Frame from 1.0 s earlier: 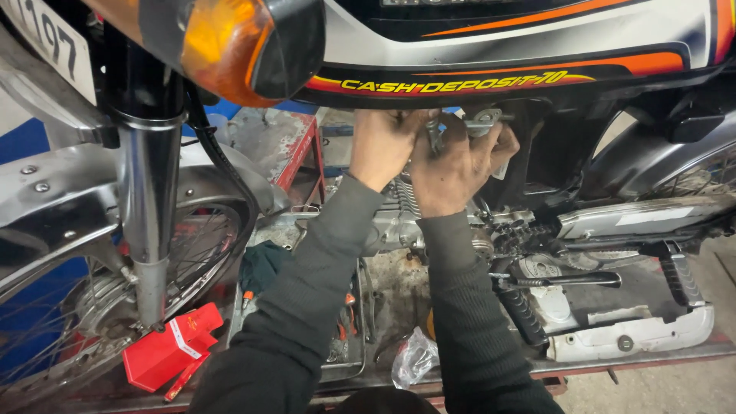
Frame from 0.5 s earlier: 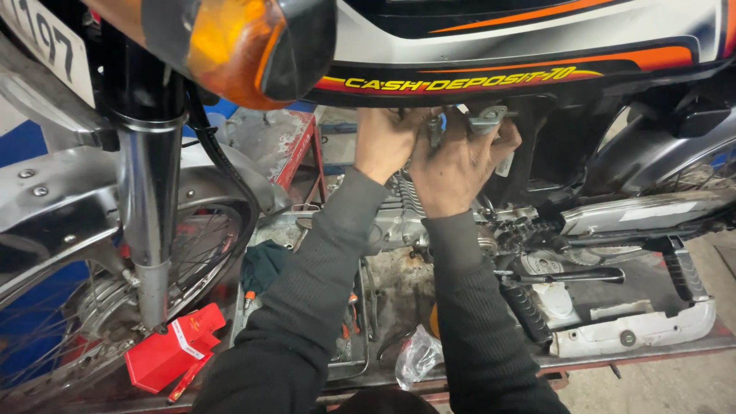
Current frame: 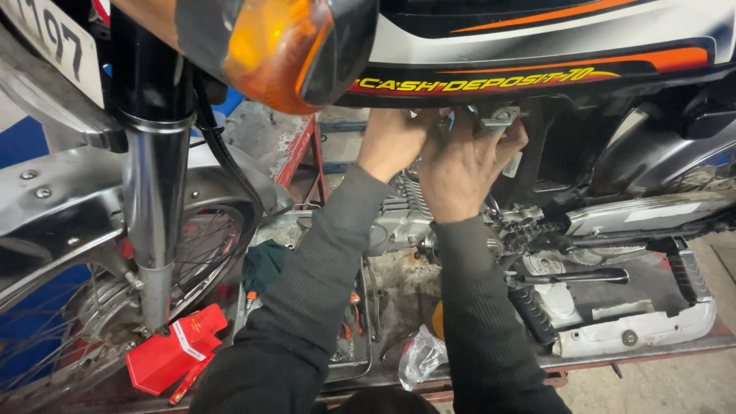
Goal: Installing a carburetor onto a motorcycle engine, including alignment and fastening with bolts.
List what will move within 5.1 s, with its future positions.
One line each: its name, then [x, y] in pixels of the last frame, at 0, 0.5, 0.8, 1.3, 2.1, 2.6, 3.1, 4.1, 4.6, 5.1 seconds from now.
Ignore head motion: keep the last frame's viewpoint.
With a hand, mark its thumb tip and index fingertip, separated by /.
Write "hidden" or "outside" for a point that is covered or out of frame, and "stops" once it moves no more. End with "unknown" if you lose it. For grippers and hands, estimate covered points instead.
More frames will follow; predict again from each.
silver metal carburetor: [444, 124] [445, 123] [447, 122] [449, 126] [449, 126] [444, 123] [445, 122] [420, 136] [431, 134] [446, 154]
left hand: [446, 105]/[444, 84] [440, 100]/[441, 83] [444, 102]/[447, 86] [438, 106]/[441, 90] [435, 96]/[438, 86] [441, 98]/[440, 89] [439, 99]/[432, 93] [417, 105]/[420, 102] [438, 122]/[438, 119] [450, 133]/[442, 136]
right hand: [444, 120]/[455, 118] [448, 124]/[452, 115] [447, 120]/[455, 107] [449, 124]/[449, 120] [447, 118]/[454, 122] [455, 114]/[461, 108] [448, 110]/[457, 109] [434, 117]/[457, 116] [444, 123]/[458, 113] [478, 197]/[477, 194]

